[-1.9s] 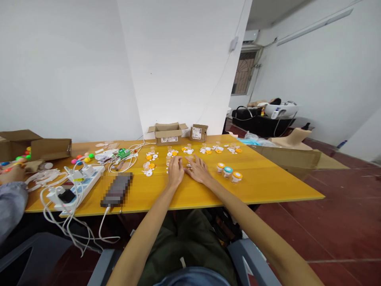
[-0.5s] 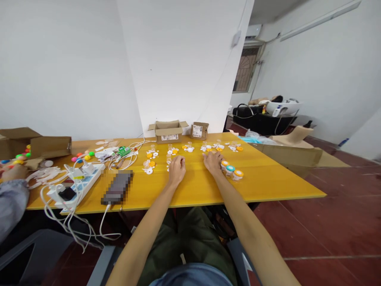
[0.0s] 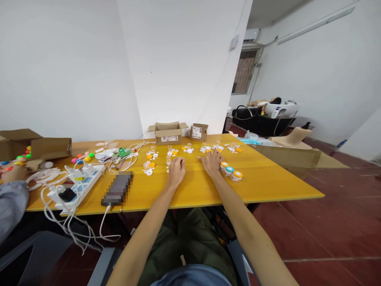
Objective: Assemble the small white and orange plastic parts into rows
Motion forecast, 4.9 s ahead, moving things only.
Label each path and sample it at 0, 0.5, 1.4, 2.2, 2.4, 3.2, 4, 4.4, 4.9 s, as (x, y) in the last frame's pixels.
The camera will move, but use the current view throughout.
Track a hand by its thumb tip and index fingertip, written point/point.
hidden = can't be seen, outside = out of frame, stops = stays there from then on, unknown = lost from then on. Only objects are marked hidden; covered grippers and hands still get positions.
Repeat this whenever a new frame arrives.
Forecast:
small orange-rimmed plastic toy: (224, 166) (224, 166) (224, 166) (224, 166) hidden hidden hidden (198, 166) (189, 171)
left hand: (182, 162)/(185, 163) (182, 162)/(185, 163) (182, 161)/(185, 162) (182, 162)/(185, 163) (183, 162)/(185, 163) (189, 171)/(192, 174) (183, 175)/(182, 174) (181, 173)/(179, 170) (183, 169)/(184, 169)
right hand: (200, 156)/(206, 155) (200, 154)/(203, 152) (188, 169)/(190, 162) (197, 163)/(194, 162) (210, 165)/(209, 162) (214, 170)/(213, 166) (213, 169)/(212, 165) (196, 169)/(195, 165) (185, 178)/(184, 174)

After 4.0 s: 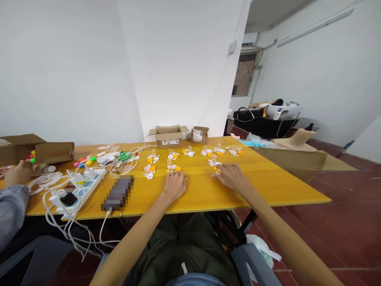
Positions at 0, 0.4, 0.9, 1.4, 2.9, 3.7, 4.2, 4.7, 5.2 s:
small orange-rimmed plastic toy: hidden (200, 169) (190, 175) (189, 172) stops
left hand: (184, 179)/(184, 178) (182, 177)/(180, 173) (184, 172)/(185, 172) (186, 172)/(191, 168) (188, 169)/(184, 173) stops
right hand: (215, 173)/(214, 169) (198, 173)/(196, 168) (186, 181)/(186, 178) (184, 178)/(188, 169) (184, 175)/(186, 172) stops

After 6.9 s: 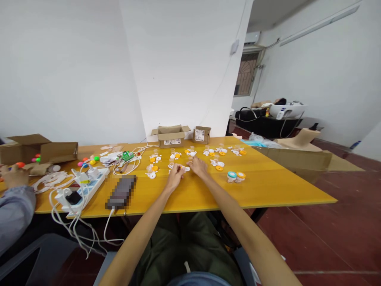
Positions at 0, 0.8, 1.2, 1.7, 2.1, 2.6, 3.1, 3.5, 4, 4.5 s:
small orange-rimmed plastic toy: (185, 169) (188, 171) (189, 172) (189, 172) (189, 172) (190, 173) (190, 173) (189, 172) (190, 172) (193, 171)
left hand: (186, 167)/(183, 170) (188, 168)/(186, 172) (189, 169)/(186, 172) (190, 172)/(188, 172) (190, 170)/(188, 172) (190, 171)/(189, 173) (191, 171)/(189, 174) (191, 173)/(187, 172) (191, 176)/(188, 173) (186, 177)/(186, 175)
right hand: (186, 164)/(189, 160) (185, 173)/(185, 171) (185, 173)/(187, 172) (185, 173)/(188, 173) (186, 173)/(187, 173) (186, 173)/(188, 174) (187, 174)/(187, 174) (186, 173)/(187, 173) (186, 174)/(186, 173) (188, 171)/(190, 171)

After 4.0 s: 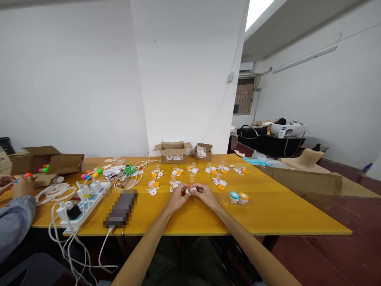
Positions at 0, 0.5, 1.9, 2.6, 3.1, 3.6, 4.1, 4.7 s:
left hand: (193, 194)/(190, 190) (188, 195)/(188, 192) (191, 186)/(191, 188) stops
right hand: (188, 191)/(188, 191) (190, 189)/(192, 189) (187, 188)/(187, 189) (190, 185)/(190, 191) (191, 184)/(193, 193) (192, 182)/(194, 194) (198, 178)/(196, 187) (195, 181)/(194, 182)

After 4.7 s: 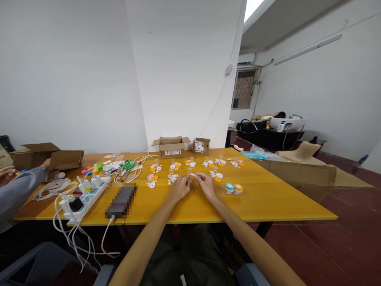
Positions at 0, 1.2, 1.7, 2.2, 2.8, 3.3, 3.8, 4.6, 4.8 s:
right hand: (192, 175)/(192, 176) (190, 176)/(191, 183) (191, 173)/(192, 183) (195, 175)/(197, 183) (194, 177)/(195, 180) (193, 177)/(193, 177) (200, 179)/(198, 178) (188, 176)/(191, 182) (191, 175)/(191, 179)

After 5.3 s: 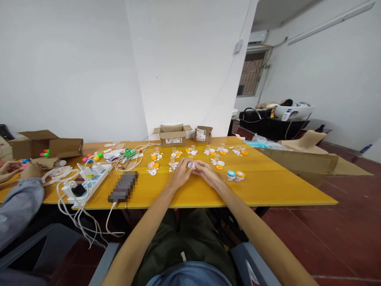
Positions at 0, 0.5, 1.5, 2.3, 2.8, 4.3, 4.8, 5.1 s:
left hand: (193, 167)/(194, 163) (191, 165)/(192, 161) (189, 171)/(193, 167) (189, 167)/(193, 166) (188, 171)/(191, 169) stops

